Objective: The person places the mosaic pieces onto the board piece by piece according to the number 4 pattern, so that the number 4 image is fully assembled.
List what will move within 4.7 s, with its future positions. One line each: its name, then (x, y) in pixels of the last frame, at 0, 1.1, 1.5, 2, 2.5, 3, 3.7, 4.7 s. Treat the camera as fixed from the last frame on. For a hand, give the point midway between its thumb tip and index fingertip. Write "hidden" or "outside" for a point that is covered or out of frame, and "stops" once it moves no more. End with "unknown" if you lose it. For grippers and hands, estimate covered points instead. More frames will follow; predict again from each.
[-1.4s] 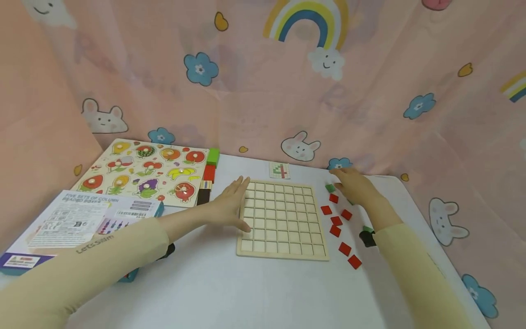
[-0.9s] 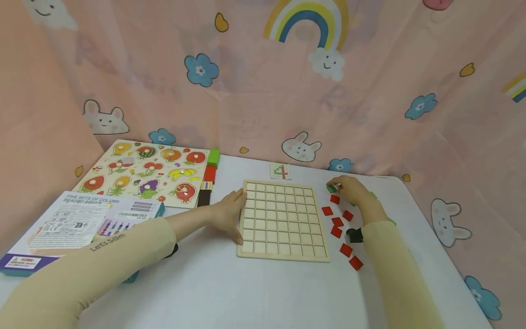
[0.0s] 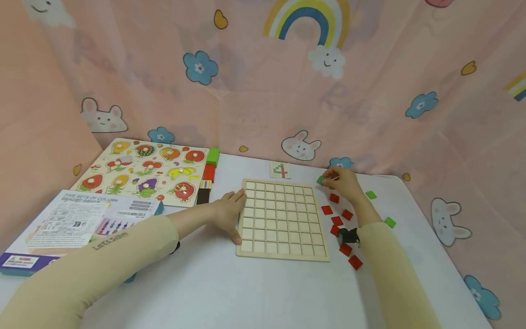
green square mosaic tile: (321, 181) (290, 188) stops
green square mosaic tile: hidden (354, 200) (354, 200) (354, 200) (354, 200) (358, 200) (312, 186) (280, 196)
right hand: (324, 180) (291, 185) (292, 185) (343, 182) (358, 200) (359, 201) (312, 186) (280, 194)

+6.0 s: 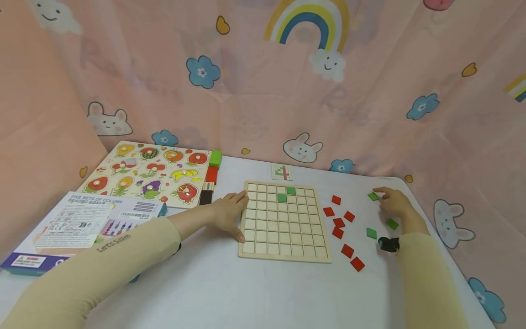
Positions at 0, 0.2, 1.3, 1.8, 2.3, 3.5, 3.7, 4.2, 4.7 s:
green square mosaic tile: (373, 196) (373, 197) (314, 183) (273, 200) (272, 206) stops
green square mosaic tile: (392, 224) (392, 224) (392, 224) (392, 224) (392, 224) (392, 224) (392, 224) (393, 223) (382, 218)
right hand: (380, 197) (378, 198) (314, 181) (275, 198) (273, 203) (394, 219) (396, 224) (397, 225) (384, 218)

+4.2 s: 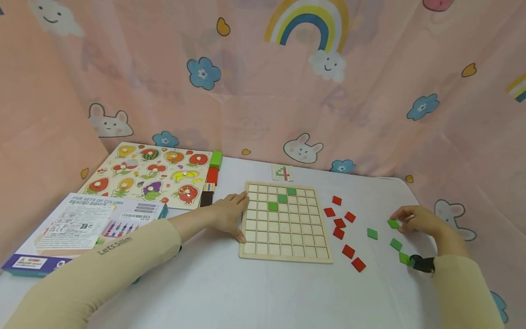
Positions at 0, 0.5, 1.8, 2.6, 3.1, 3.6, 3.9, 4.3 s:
green square mosaic tile: (394, 223) (383, 218) (261, 209) (262, 214) stops
right hand: (398, 226) (384, 218) (262, 208) (273, 204) (345, 201) (376, 226) (375, 234) (375, 235)

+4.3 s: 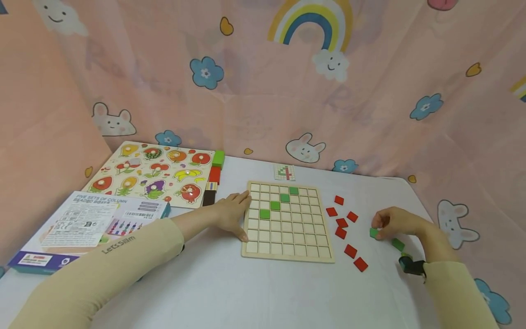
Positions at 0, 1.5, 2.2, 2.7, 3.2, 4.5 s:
green square mosaic tile: (374, 233) (265, 224) stops
green square mosaic tile: (407, 259) (407, 259) (407, 259) (407, 259) (407, 259) (341, 223)
right hand: (377, 235) (265, 223) (283, 219) (377, 220) (414, 257) (343, 223)

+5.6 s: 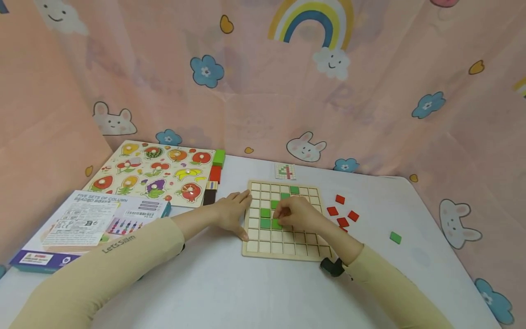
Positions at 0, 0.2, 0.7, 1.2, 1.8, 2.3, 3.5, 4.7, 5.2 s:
green square mosaic tile: (395, 238) (395, 238) (395, 238) (395, 238) (396, 238) (397, 236) (292, 221) (288, 225) (288, 225)
right hand: (277, 222) (276, 223) (324, 203) (391, 212) (399, 239) (398, 236) (296, 218) (326, 193) (341, 198)

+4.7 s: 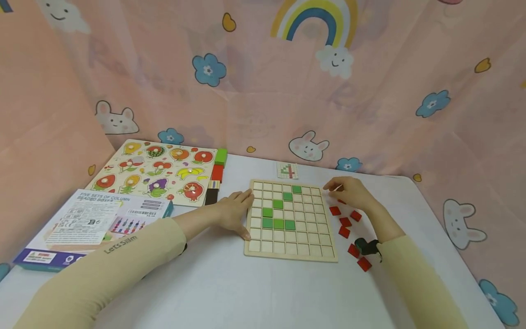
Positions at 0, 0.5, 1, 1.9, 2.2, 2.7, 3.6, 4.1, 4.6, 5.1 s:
red square mosaic tile: hidden (342, 199) (346, 198) (301, 193) (298, 196) stops
red square mosaic tile: (334, 210) (334, 210) (334, 210) (334, 210) (334, 210) (334, 210) (334, 210) (334, 205) (307, 199) (298, 205)
right hand: (328, 192) (344, 198) (347, 199) (303, 189) (299, 193) (305, 192) (335, 212) (336, 203) (310, 197) (301, 203)

